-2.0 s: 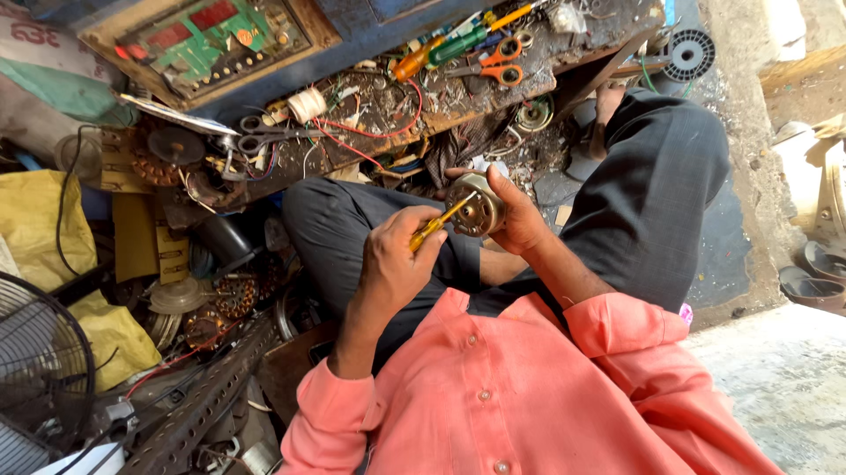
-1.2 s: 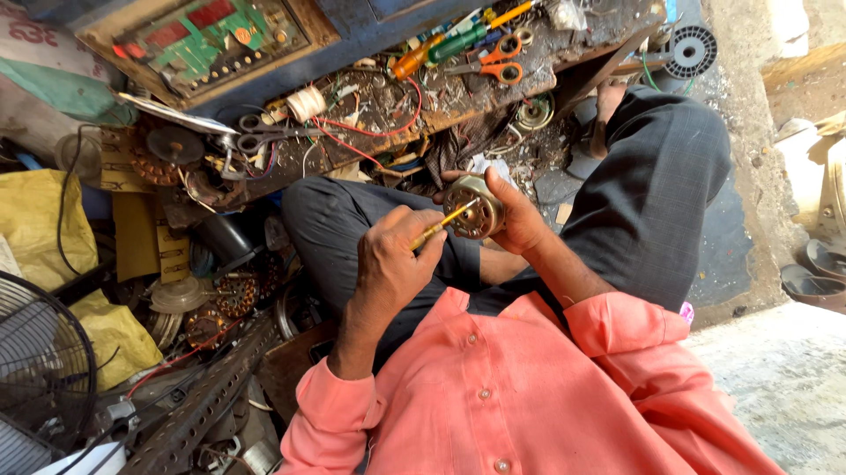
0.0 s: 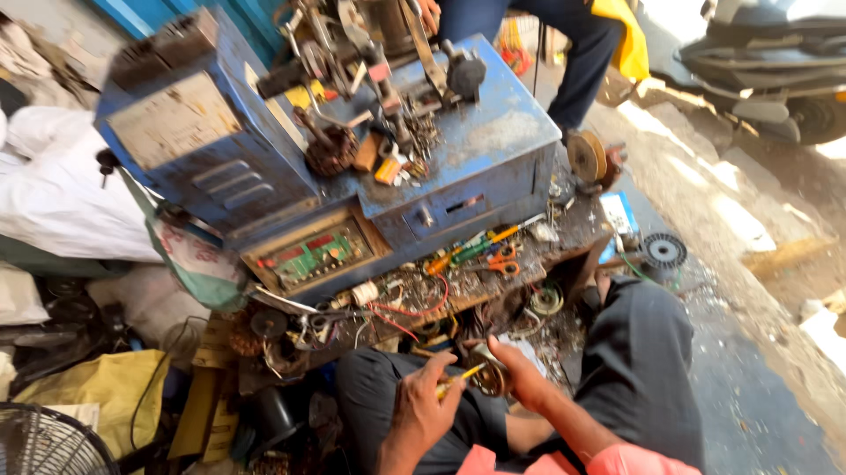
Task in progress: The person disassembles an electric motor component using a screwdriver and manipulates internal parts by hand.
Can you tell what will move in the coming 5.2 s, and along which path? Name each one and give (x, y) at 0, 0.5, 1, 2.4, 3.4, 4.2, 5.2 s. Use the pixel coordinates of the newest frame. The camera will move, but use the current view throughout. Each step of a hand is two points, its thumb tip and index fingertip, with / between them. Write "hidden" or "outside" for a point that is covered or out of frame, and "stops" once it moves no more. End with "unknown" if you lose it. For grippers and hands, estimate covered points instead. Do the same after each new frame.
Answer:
small yellow screwdriver: (456, 381) (463, 384) (455, 391) (476, 371) (457, 374) (457, 369) (447, 379)
left hand: (464, 381)/(453, 355) (461, 378)/(456, 359) (467, 390)/(452, 354) (487, 372)/(480, 362) (463, 372)/(458, 365) (464, 368)/(460, 363) (452, 383)/(443, 373)
right hand: (495, 338)/(468, 346) (496, 342)/(466, 351) (489, 346)/(467, 350) (490, 347)/(473, 364) (498, 333)/(460, 345) (502, 330)/(463, 341) (525, 325)/(473, 332)

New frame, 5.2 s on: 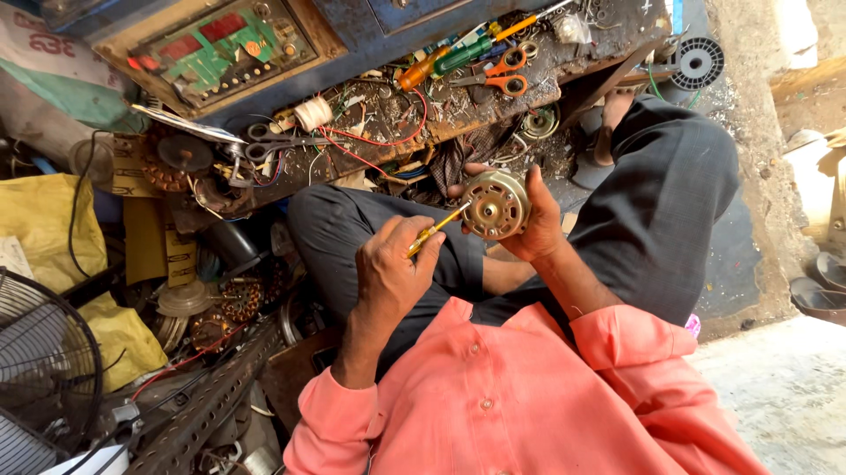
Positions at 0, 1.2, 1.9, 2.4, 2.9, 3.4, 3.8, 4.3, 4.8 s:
small yellow screwdriver: (434, 230) (432, 234) (455, 235) (472, 225) (457, 250) (459, 250) (458, 248) (439, 237) (466, 234)
left hand: (439, 234)/(429, 222) (439, 238)/(428, 226) (460, 240)/(455, 226) (461, 247)/(463, 226) (460, 258)/(454, 244) (463, 260)/(459, 215) (466, 251)/(442, 201) (447, 241)/(441, 223) (495, 248)/(469, 189)
right hand: (541, 165)/(468, 168) (511, 175)/(462, 173) (510, 177)/(461, 173) (508, 178)/(459, 175) (531, 160)/(469, 163) (517, 162)/(471, 157) (519, 167)/(471, 164) (553, 157)/(478, 157) (550, 156)/(475, 164)

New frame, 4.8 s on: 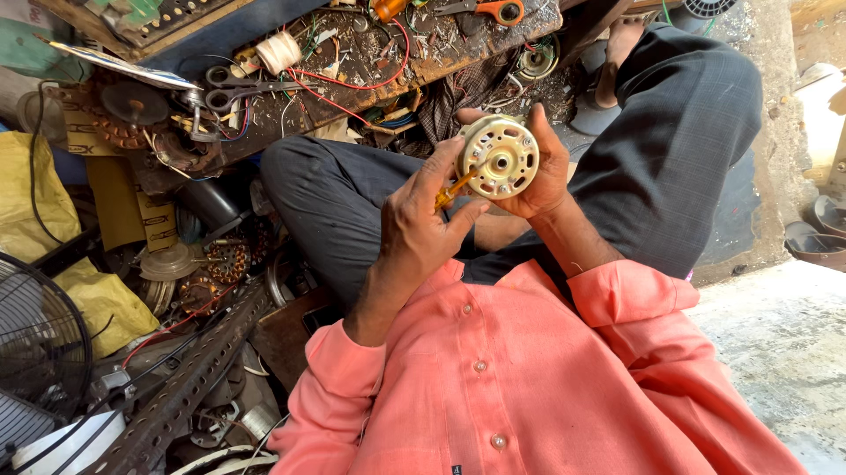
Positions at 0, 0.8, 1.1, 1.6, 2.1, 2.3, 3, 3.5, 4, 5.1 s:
round metal motor end cover: (498, 157) (483, 165) (482, 158) (484, 162) (486, 164) (485, 163) (478, 169) (470, 169) (472, 158) (472, 165)
small yellow screwdriver: (452, 191) (466, 207) (493, 214) (425, 213) (440, 217) (438, 210) hidden hidden (412, 194) (421, 199)
left hand: (485, 206)/(454, 140) (482, 208)/(475, 154) (500, 223)/(507, 173) (446, 210)/(433, 174) (458, 215)/(445, 175) (459, 211)/(441, 168) (473, 194)/(496, 152) (470, 197)/(486, 149) (434, 196)/(417, 156) (440, 193)/(425, 148)
right hand: (545, 101)/(463, 113) (523, 112)/(448, 120) (521, 112)/(449, 117) (529, 106)/(446, 120) (529, 110)/(449, 123) (526, 112)/(448, 122) (510, 117)/(449, 126) (493, 124)/(446, 133) (514, 109)/(447, 119) (515, 106)/(439, 121)

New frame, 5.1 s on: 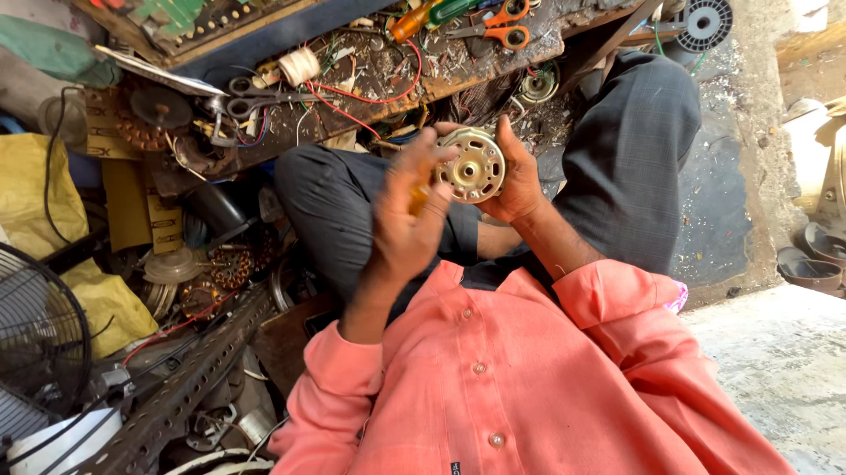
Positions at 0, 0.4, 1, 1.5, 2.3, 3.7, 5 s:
round metal motor end cover: (469, 166) (469, 158) (468, 162) (453, 172) (445, 166) (437, 193) (485, 147)
small yellow screwdriver: (420, 191) (404, 183) (438, 190) (441, 188) (418, 191) (438, 196) (400, 210)
left hand: (438, 186)/(426, 142) (413, 191)/(411, 148) (435, 206)/(432, 179) (444, 200)/(434, 193) (435, 194)/(424, 177) (418, 215)/(421, 185) (389, 210)/(401, 200)
right hand: (511, 111)/(439, 124) (516, 111)/(438, 120) (510, 116)/(438, 119) (469, 154)/(428, 135) (469, 196)/(441, 127) (487, 206)/(454, 156) (489, 138)/(474, 126)

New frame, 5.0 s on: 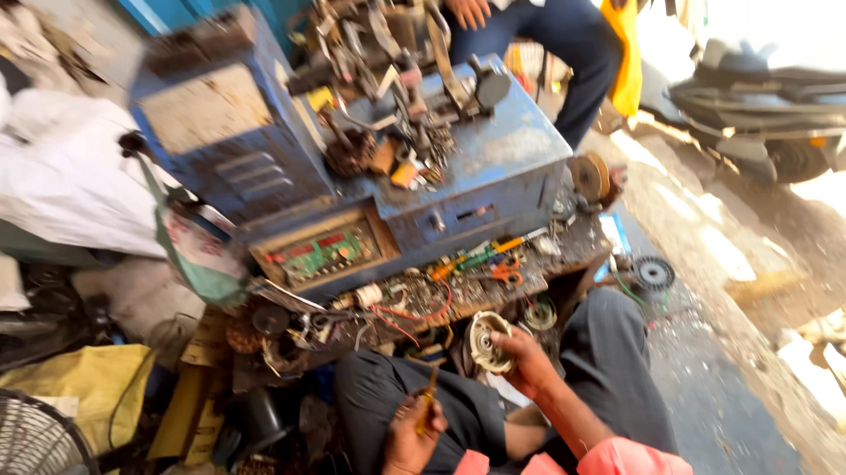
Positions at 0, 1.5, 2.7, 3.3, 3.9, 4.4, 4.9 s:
round metal motor end cover: (490, 342) (475, 406) (477, 409) (469, 413) (498, 365) (502, 373) (501, 379)
small yellow screwdriver: (427, 400) (444, 410) (448, 408) (441, 399) (440, 407) (449, 410) (483, 405)
left hand: (418, 400)/(428, 391) (450, 411)/(453, 401) (453, 411)/(458, 400) (450, 406)/(453, 403) (440, 402)/(452, 389) (450, 423)/(443, 407) (482, 416)/(475, 402)
right hand: (492, 335)/(481, 328) (476, 407)/(469, 388) (477, 408)/(473, 391) (469, 446)/(456, 376) (523, 342)/(485, 352) (527, 343)/(482, 350) (526, 351)/(477, 356)

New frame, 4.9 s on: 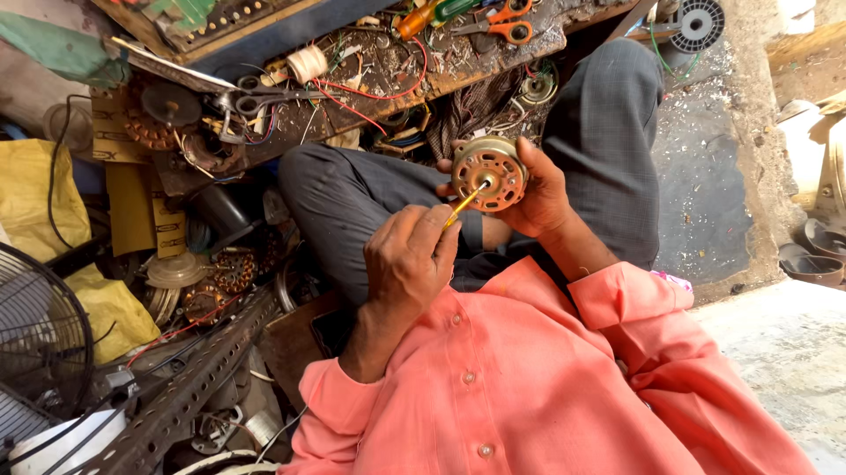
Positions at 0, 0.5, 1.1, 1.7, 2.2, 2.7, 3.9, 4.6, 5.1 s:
round metal motor end cover: (488, 174) (481, 179) (480, 185) (500, 161) (491, 165) (493, 165) (478, 181) (486, 168) (485, 169)
small yellow screwdriver: (459, 210) (468, 201) (469, 202) (446, 230) (479, 211) (437, 208) (456, 206) (464, 216) (439, 210)
left hand: (457, 222)/(448, 207) (467, 216)/(461, 198) (468, 218)/(465, 207) (450, 232)/(442, 222) (477, 228)/(471, 217) (439, 213)/(433, 203) (459, 213)/(450, 205) (465, 222)/(459, 214) (442, 215)/(433, 208)
right hand: (527, 137)/(458, 143) (500, 151)/(454, 158) (497, 152)/(452, 163) (542, 120)/(466, 127) (524, 135)/(461, 134) (525, 129)/(461, 135) (497, 149)/(448, 159) (515, 133)/(457, 140) (516, 131)/(454, 141)

